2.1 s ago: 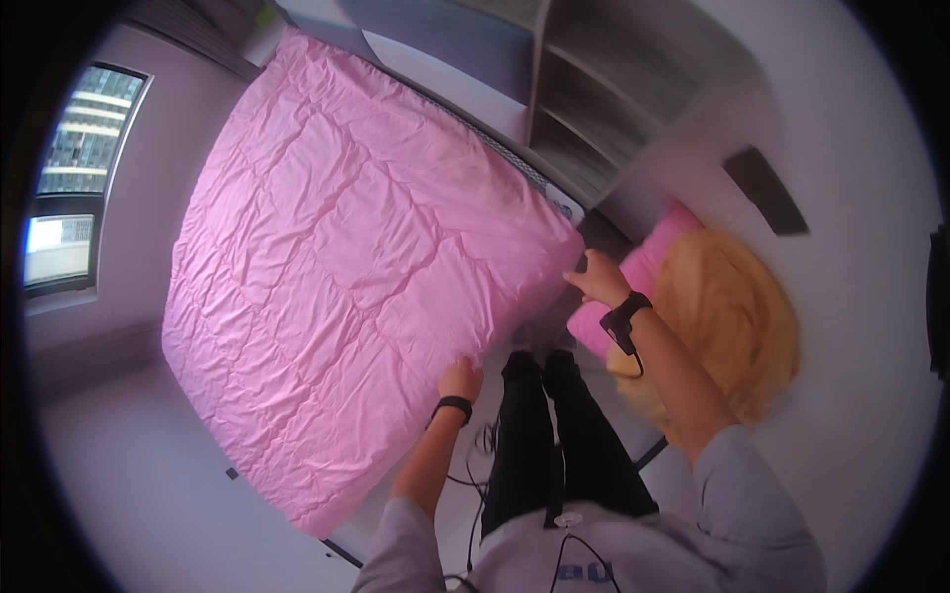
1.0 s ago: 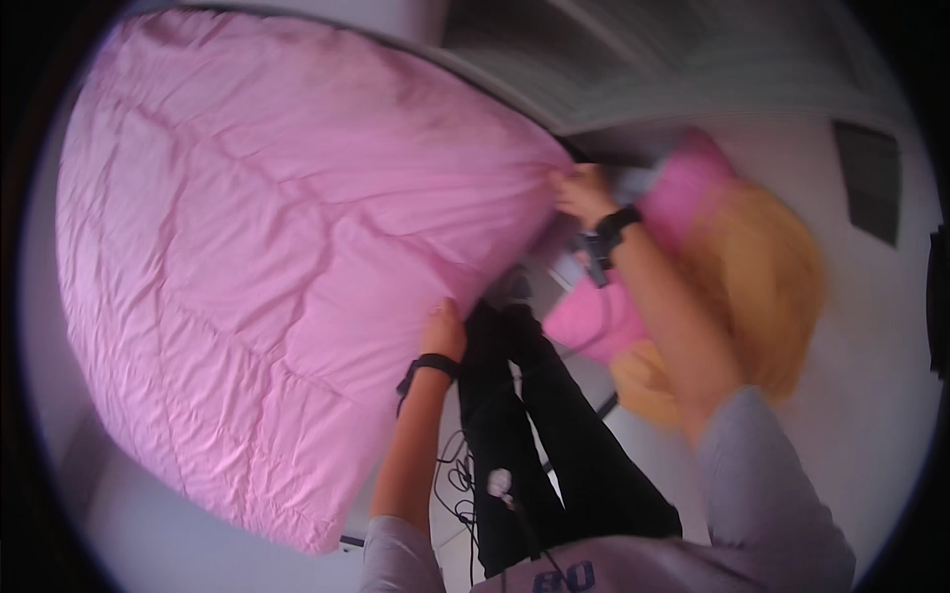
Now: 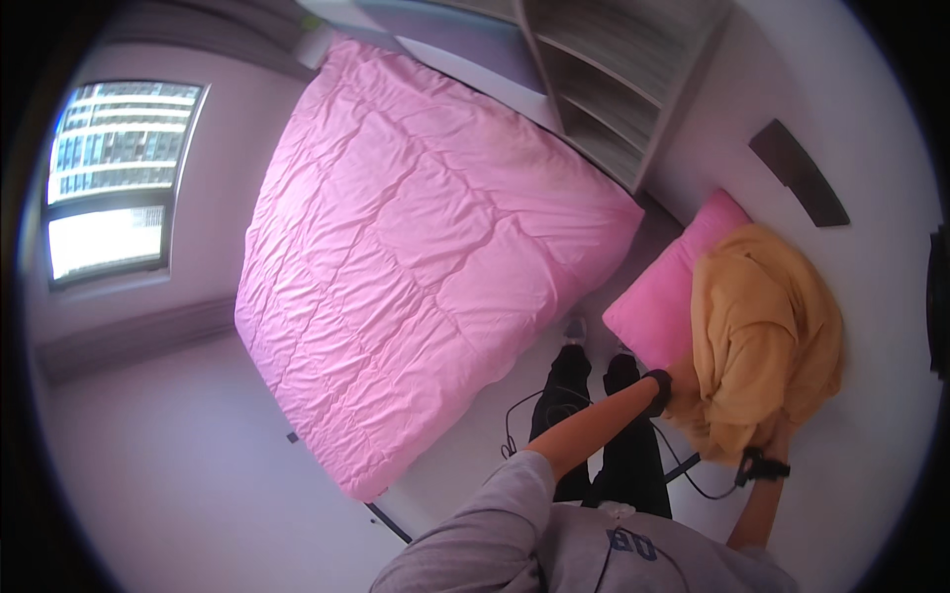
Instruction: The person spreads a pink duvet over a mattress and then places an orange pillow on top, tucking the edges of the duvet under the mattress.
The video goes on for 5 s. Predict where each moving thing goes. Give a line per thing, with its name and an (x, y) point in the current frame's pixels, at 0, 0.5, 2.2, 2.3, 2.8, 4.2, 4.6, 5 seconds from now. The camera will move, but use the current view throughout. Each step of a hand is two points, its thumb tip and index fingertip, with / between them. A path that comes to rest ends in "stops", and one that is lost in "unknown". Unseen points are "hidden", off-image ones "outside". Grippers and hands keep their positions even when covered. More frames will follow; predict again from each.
orange sheet: (760, 334) (568, 396) (338, 384) (338, 384) (338, 384) (338, 384) (338, 384) (343, 352)
left hand: (718, 402)/(731, 362) (425, 507)/(400, 453) outside outside outside outside (394, 552)/(395, 550) (478, 591)/(480, 588)
right hand: (789, 415)/(776, 409) (616, 516)/(610, 469) outside outside outside (212, 585)/(205, 569) (394, 402)/(409, 399) (412, 407)/(414, 412)

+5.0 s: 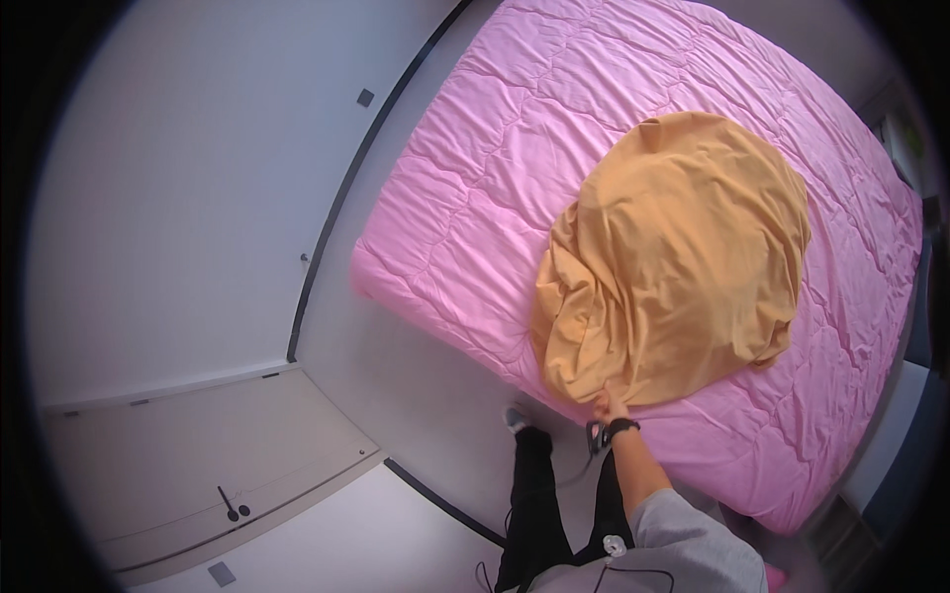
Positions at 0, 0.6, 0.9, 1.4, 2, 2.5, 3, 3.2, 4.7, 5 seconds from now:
orange sheet: (675, 259) (558, 371) (607, 383) (494, 382) (443, 305) (428, 312) (448, 363) (413, 361) (518, 408) (540, 371)
left hand: outside (390, 430)/(384, 403) (481, 400)/(472, 343) (205, 364)/(204, 335) (146, 276)/(150, 260) (151, 276)/(160, 260) (250, 394)/(273, 375) (158, 383)/(167, 363) (322, 444)/(329, 443) (263, 297)/(277, 285)
right hand: (609, 382)/(602, 388) (462, 539)/(431, 475) unknown

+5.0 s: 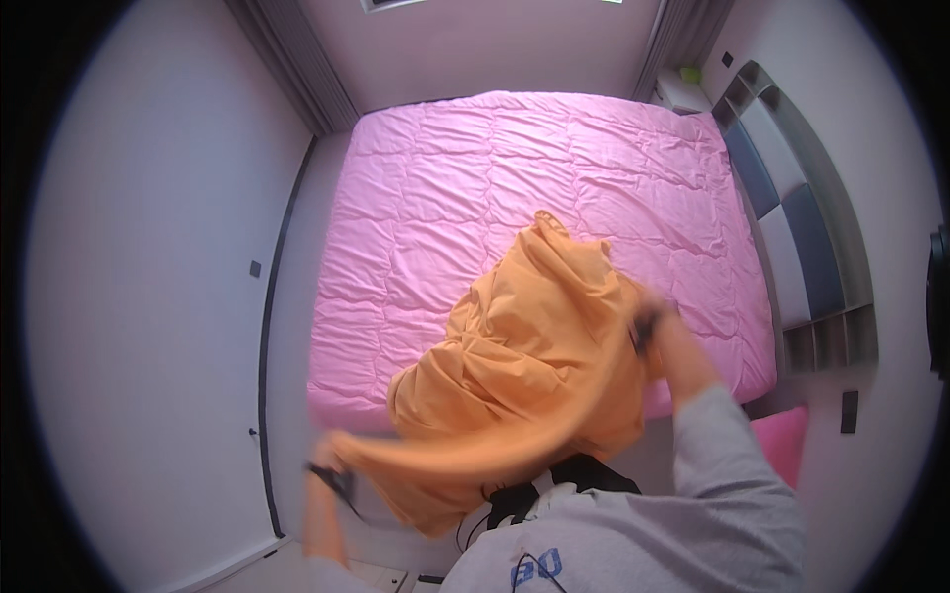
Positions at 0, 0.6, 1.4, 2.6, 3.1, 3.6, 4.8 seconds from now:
orange sheet: (520, 356) outside (646, 258) (582, 258) stops

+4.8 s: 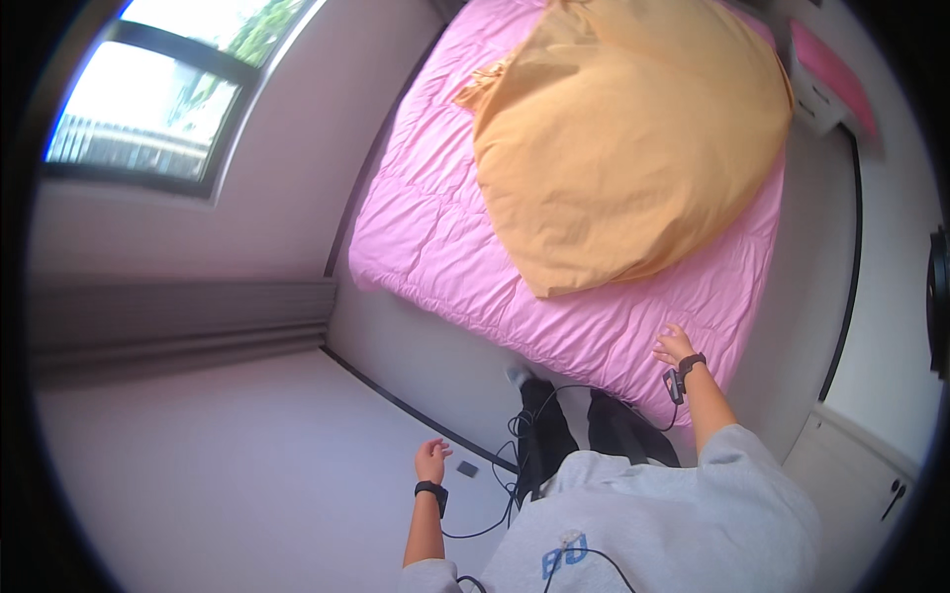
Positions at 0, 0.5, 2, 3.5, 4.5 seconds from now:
orange sheet: (623, 141) (628, 189) (597, 174) (634, 213) (648, 199)
left hand: (442, 438)/(447, 433) (486, 283)/(486, 280) (532, 214)/(530, 203) (569, 316)/(563, 319) (548, 299)/(549, 290)
right hand: (658, 332)/(666, 328) (579, 257)/(576, 259) (561, 251)/(557, 251) (652, 395)/(657, 393) (597, 197)/(588, 197)

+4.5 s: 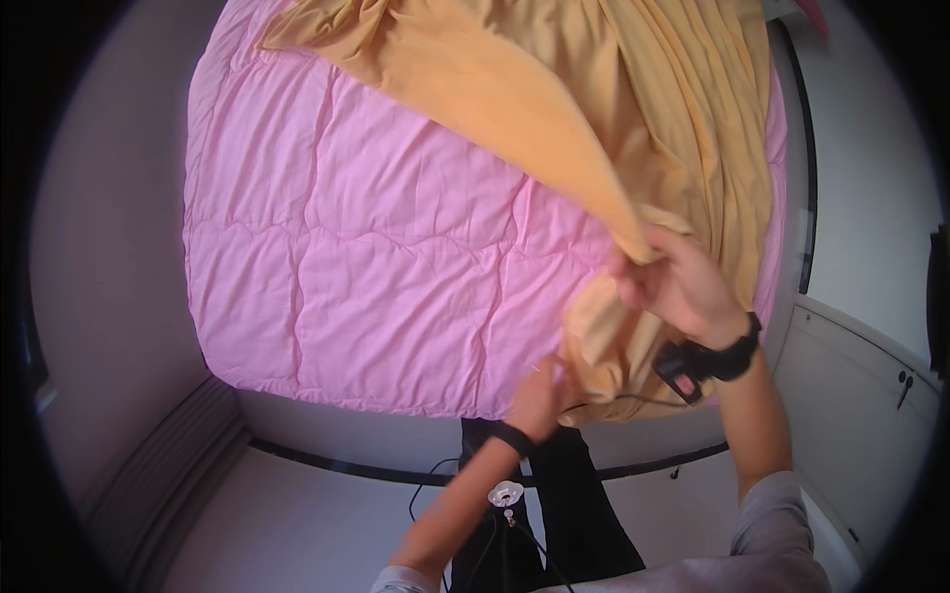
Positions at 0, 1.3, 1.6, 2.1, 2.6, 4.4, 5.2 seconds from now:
orange sheet: (609, 119) (626, 162) (533, 207) (508, 115) (321, 192) (797, 396) (797, 396)
left hand: (556, 368)/(551, 349) (477, 300)/(480, 276) (399, 320)/(414, 294) (226, 474)/(226, 462) (216, 537)/(210, 519) (617, 464)/(619, 424) (688, 483)/(683, 475)
right hand: (683, 186)/(659, 185) (534, 393)/(521, 398) (544, 402)/(523, 411) (599, 457)/(598, 445) (609, 483)/(609, 467) (736, 557)/(736, 547) (806, 412)/(805, 403)

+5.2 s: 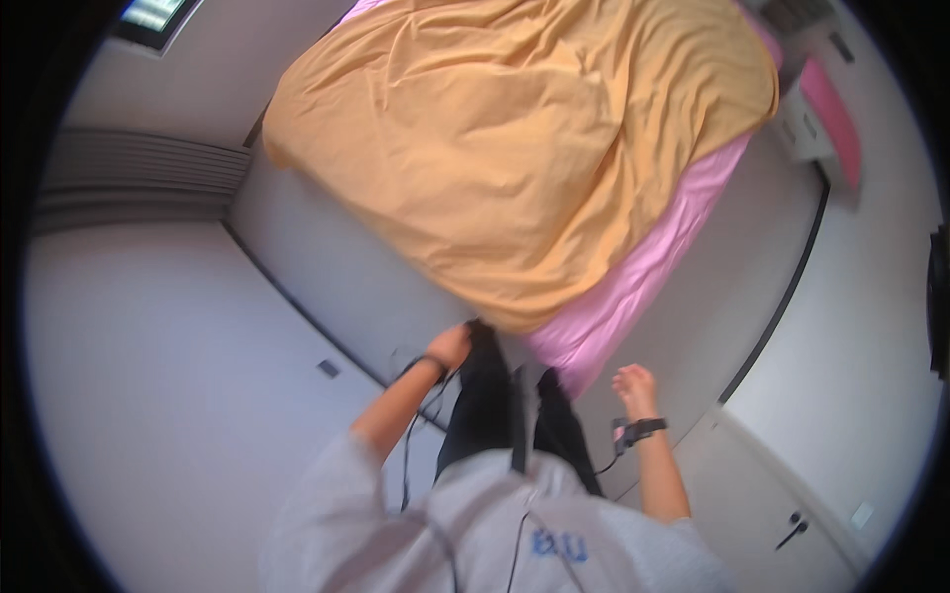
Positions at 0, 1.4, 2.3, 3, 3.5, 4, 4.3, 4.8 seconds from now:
orange sheet: (512, 133) (538, 241) (580, 272) (559, 306) (566, 304) (539, 340) (537, 310) (537, 310)
left hand: (468, 341)/(468, 335) (502, 330)/(500, 323) (560, 376)/(562, 367) (524, 351)/(524, 346) (512, 332)/(518, 328) (500, 380)/(503, 378) (494, 394)/(492, 389) (435, 415)/(437, 413)
right hand: (624, 371)/(627, 366) (568, 315)/(568, 311) (616, 362)/(614, 362) (590, 401)/(591, 395) (573, 351)/(578, 349) (574, 399)/(577, 399) (568, 416)/(582, 417) (609, 478)/(614, 476)

